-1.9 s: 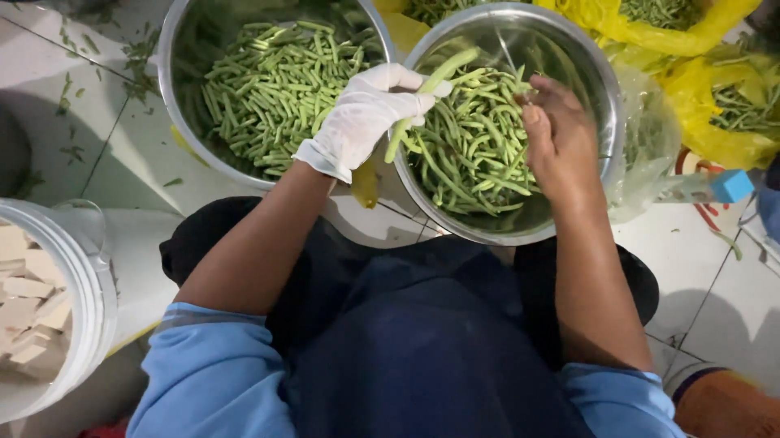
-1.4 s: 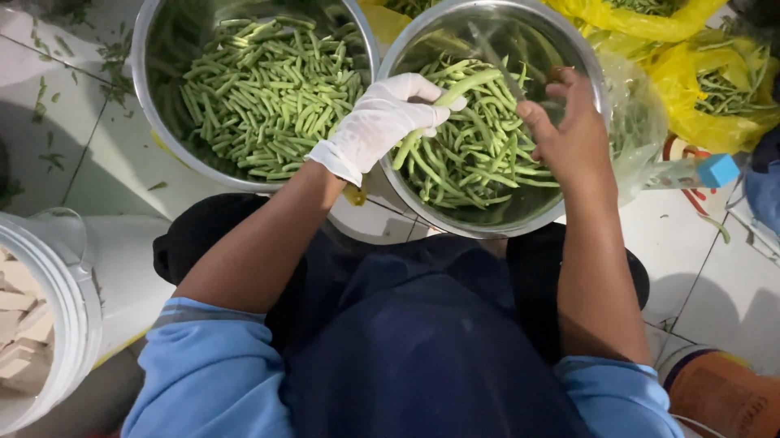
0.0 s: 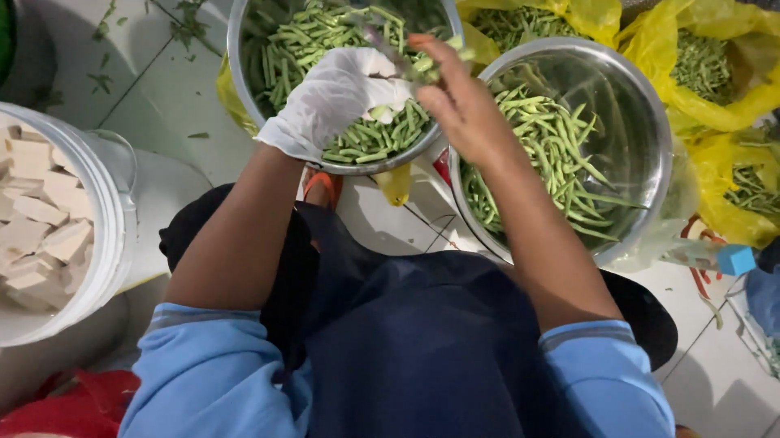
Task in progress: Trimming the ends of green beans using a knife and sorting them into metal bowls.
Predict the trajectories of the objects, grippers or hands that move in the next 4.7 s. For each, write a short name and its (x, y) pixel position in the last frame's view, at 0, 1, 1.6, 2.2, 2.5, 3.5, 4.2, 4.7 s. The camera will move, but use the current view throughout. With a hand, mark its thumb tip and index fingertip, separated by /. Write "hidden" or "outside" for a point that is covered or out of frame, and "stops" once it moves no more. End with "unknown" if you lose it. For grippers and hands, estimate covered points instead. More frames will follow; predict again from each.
knife with pale handle: (402, 63) (701, 184) (736, 181) (711, 165) (758, 164) (619, 149) (678, 141) (720, 155)
left hand: (405, 92)/(407, 85) (501, 129)/(522, 126) (576, 141)/(575, 122) (561, 140)/(579, 102) (561, 208)/(536, 183) (589, 160)/(586, 165) (632, 87)/(633, 84) (611, 86)/(619, 83)
right hand: (425, 80)/(420, 42) (760, 139)/(712, 134) (761, 164)/(728, 137) (728, 155)/(749, 118) outside/(766, 143) (640, 174)/(629, 137) (701, 162)/(673, 113) (759, 143)/(693, 126)

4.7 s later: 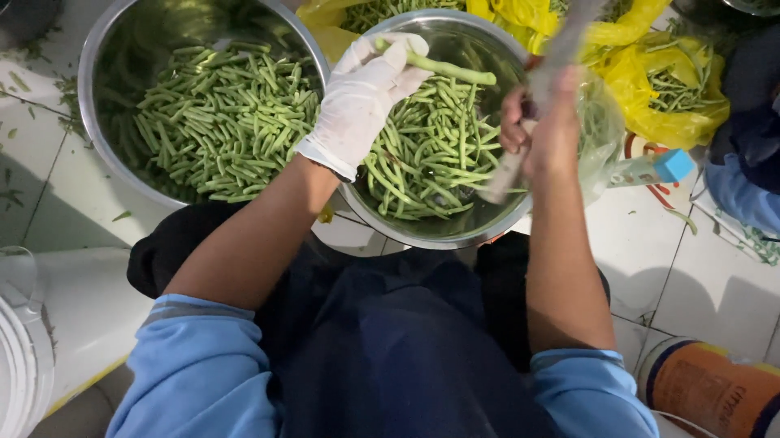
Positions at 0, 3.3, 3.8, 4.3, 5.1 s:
knife with pale handle: (545, 83) (605, 142) (626, 138) (590, 130) (474, 113)
left hand: (408, 53)/(412, 48) (470, 176)/(451, 185) (465, 158)/(434, 166) (460, 147)/(466, 139) (423, 133)/(455, 148)
right hand: (563, 61)/(518, 61) (622, 101)/(597, 117) (653, 97)/(621, 111) (599, 118)/(578, 95) (487, 133)/(481, 102)

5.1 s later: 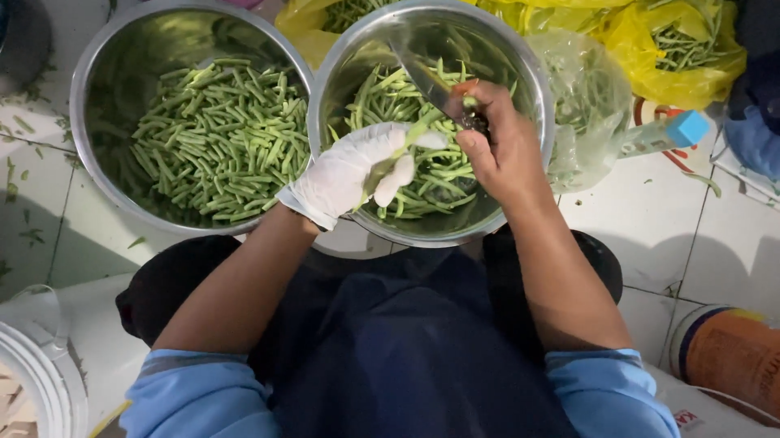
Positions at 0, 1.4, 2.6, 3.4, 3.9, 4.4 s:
knife with pale handle: (453, 107) (470, 95) (384, 106) (457, 94) (451, 73) (445, 76)
green bean: (412, 136) (357, 73) hidden hidden hidden hidden
green bean: hidden hidden hidden (409, 123) (371, 152) (391, 149)
left hand: (404, 134)/(439, 144) (362, 83)/(377, 41) (305, 114)/(290, 90) (395, 135)/(404, 124) (394, 122)/(399, 119) (397, 142)/(403, 142)
right hand: (468, 127)/(462, 94) (476, 91)/(454, 88) (359, 53)/(373, 106) (474, 129)/(468, 83) (459, 109)/(462, 66) (449, 109)/(460, 76)

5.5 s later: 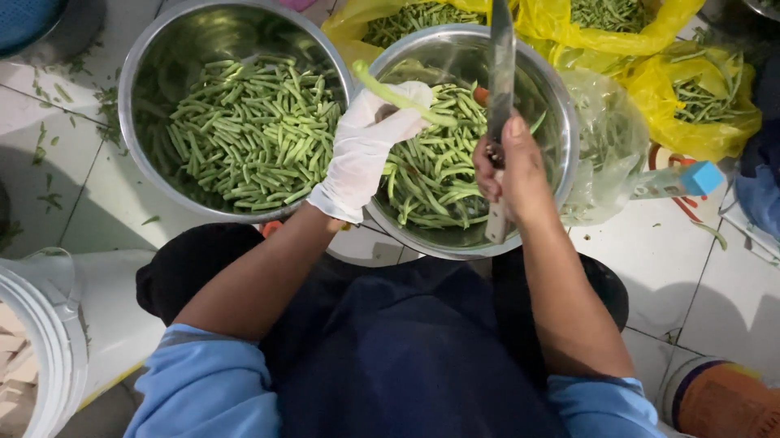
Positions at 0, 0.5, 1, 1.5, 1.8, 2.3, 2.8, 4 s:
knife with pale handle: (498, 109) (499, 115) (453, 104) (307, 87) (210, 131) (232, 110) (597, 138) (508, 124)
green bean: (400, 100) (417, 106) (395, 111) (293, 125) (239, 135) hidden hidden hidden
left hand: (422, 113)/(421, 85) (434, 119)/(438, 104) (390, 127)/(385, 103) (294, 154)/(298, 165) (249, 145)/(249, 132) (214, 122)/(189, 98) (496, 162)/(497, 145) (426, 89)/(426, 66)
right hand: (515, 119)/(480, 91) (520, 103)/(473, 128) (446, 129)/(435, 67) (284, 85)/(303, 79) (229, 141)/(234, 126) (203, 84)/(227, 73) (628, 83)/(586, 129) (521, 117)/(493, 85)

